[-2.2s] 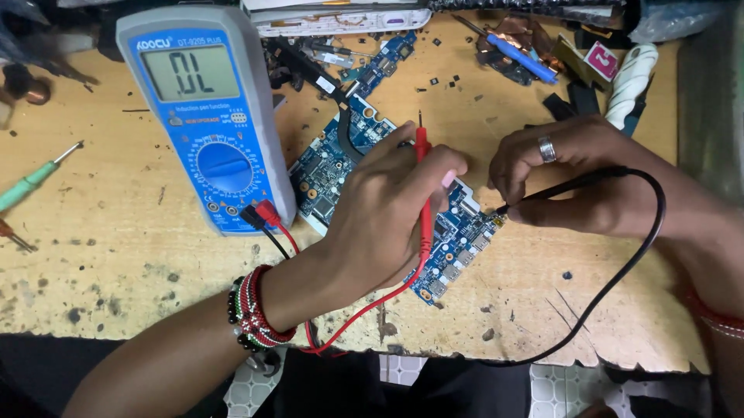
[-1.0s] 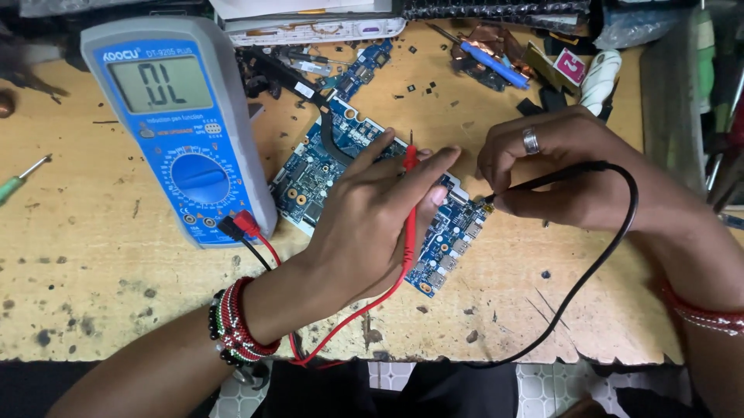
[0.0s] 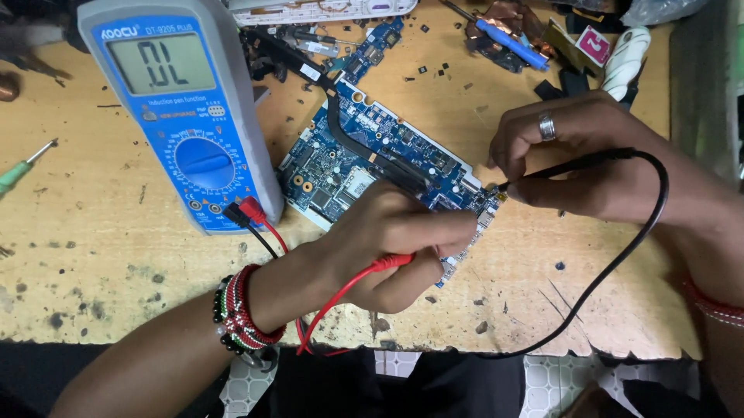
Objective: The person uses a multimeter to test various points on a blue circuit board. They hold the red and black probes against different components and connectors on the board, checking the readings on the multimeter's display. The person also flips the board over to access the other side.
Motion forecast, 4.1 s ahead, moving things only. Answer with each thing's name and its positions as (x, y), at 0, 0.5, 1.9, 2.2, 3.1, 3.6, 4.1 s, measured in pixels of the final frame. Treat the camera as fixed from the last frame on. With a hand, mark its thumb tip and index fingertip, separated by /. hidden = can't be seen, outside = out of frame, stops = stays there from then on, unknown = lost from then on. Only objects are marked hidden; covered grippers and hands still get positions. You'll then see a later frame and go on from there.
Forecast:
red multimeter probe: (407, 258) (403, 238) stops
left hand: (423, 245)/(429, 255) (435, 225)/(428, 249) stops

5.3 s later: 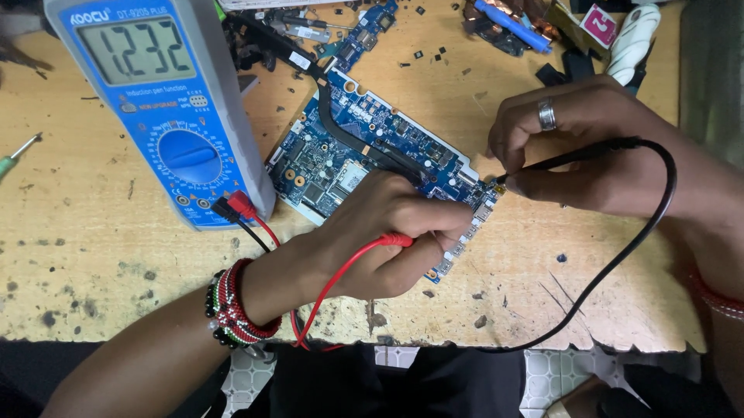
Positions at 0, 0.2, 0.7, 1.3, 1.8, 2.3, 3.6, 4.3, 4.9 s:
red multimeter probe: (406, 240) (405, 238) (401, 231) (408, 231) (408, 231) (409, 231) (414, 227) (414, 230) (419, 265)
left hand: (436, 232)/(421, 255) (433, 229)/(419, 252) (430, 223)/(423, 244) (436, 213)/(432, 237) (438, 215)/(432, 238) (437, 215)/(430, 238) (433, 204)/(442, 224) (435, 205)/(446, 222) (433, 228)/(444, 242)

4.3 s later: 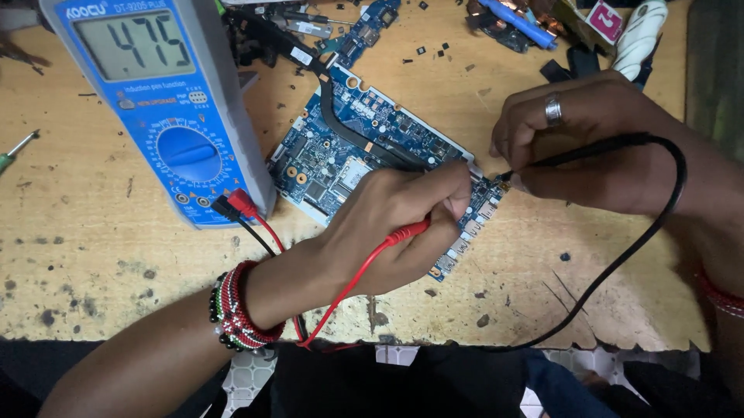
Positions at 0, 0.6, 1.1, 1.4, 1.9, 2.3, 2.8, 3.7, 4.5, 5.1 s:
red multimeter probe: (417, 228) (422, 263) (412, 255) (411, 169) (423, 168) (421, 166) (415, 200) (425, 220) (427, 218) (428, 213)
left hand: (438, 202)/(449, 219) (436, 225)/(448, 240) (425, 218)/(443, 227) (448, 162)/(432, 136) (447, 159)/(445, 129) (445, 163)/(441, 124) (443, 183)/(444, 188) (444, 204)/(440, 213) (454, 199)/(440, 211) (454, 197)/(446, 204)

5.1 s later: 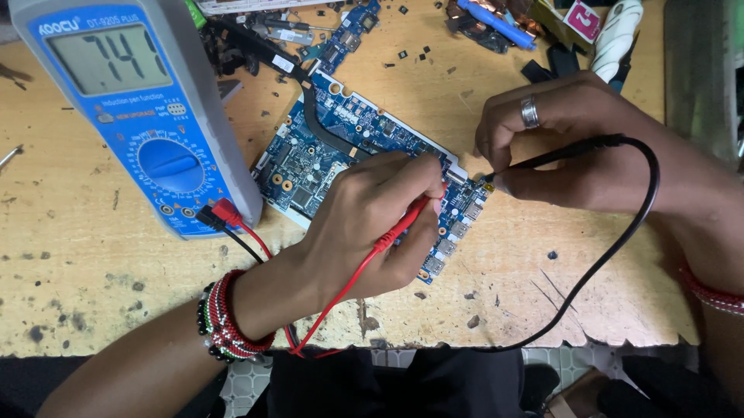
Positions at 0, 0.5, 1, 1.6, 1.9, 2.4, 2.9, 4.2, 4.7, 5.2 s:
red multimeter probe: (409, 217) (412, 220) (412, 221) (414, 221) (422, 229) (426, 231) (425, 229) stops
left hand: (434, 200)/(427, 207) (441, 201)/(426, 213) (438, 203)/(427, 214) (443, 202)/(435, 207) (445, 210)/(437, 221) (448, 212)/(441, 222) (448, 210)/(440, 220) stops
right hand: (494, 173)/(513, 183) (495, 171)/(512, 181) (496, 173)/(511, 180) (491, 177)/(510, 180) (496, 174)/(506, 180) (496, 174)/(498, 174) (496, 173)/(505, 174) (501, 179)/(509, 184) stops

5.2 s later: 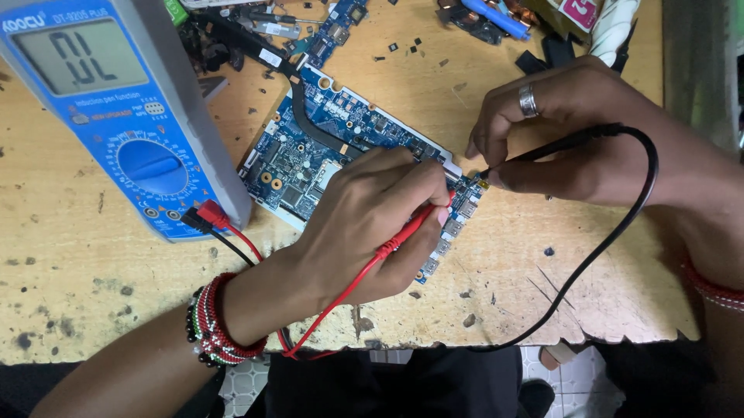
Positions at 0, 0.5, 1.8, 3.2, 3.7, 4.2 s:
red multimeter probe: (414, 224) (414, 224) (415, 219) (404, 212) (419, 198) (434, 185)
black multimeter probe: (543, 150) (544, 150) (547, 146) (543, 146) (565, 119) (562, 141)
left hand: (442, 205)/(435, 213) (438, 208)/(430, 218) (438, 202)/(429, 213) (427, 199)/(424, 208) unknown
right hand: (494, 173)/(502, 176) (496, 174)/(503, 177) (494, 163)/(499, 169) (509, 167)/(497, 164) (526, 147)/(508, 137) (512, 171)/(512, 155)

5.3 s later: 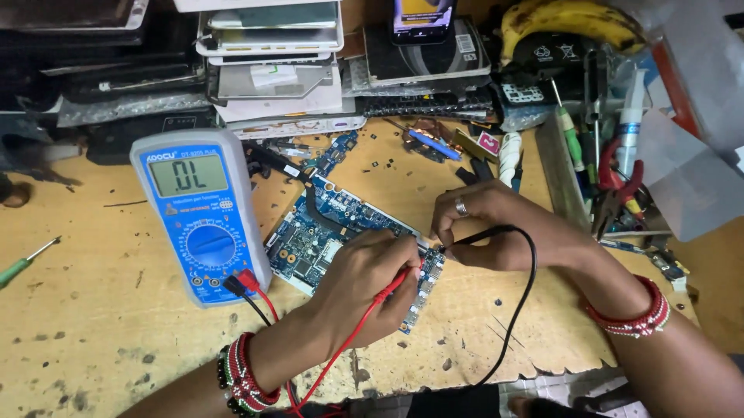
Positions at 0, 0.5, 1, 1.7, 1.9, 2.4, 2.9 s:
black multimeter probe: (472, 238) (464, 258) (458, 277) (457, 284) (455, 279) (457, 272) (464, 274)
right hand: (443, 246)/(447, 253) (445, 258)/(444, 262) (434, 270)/(436, 270) (436, 271)/(434, 266) (444, 268)/(431, 263) (436, 264)/(439, 267) (438, 271)/(438, 270)

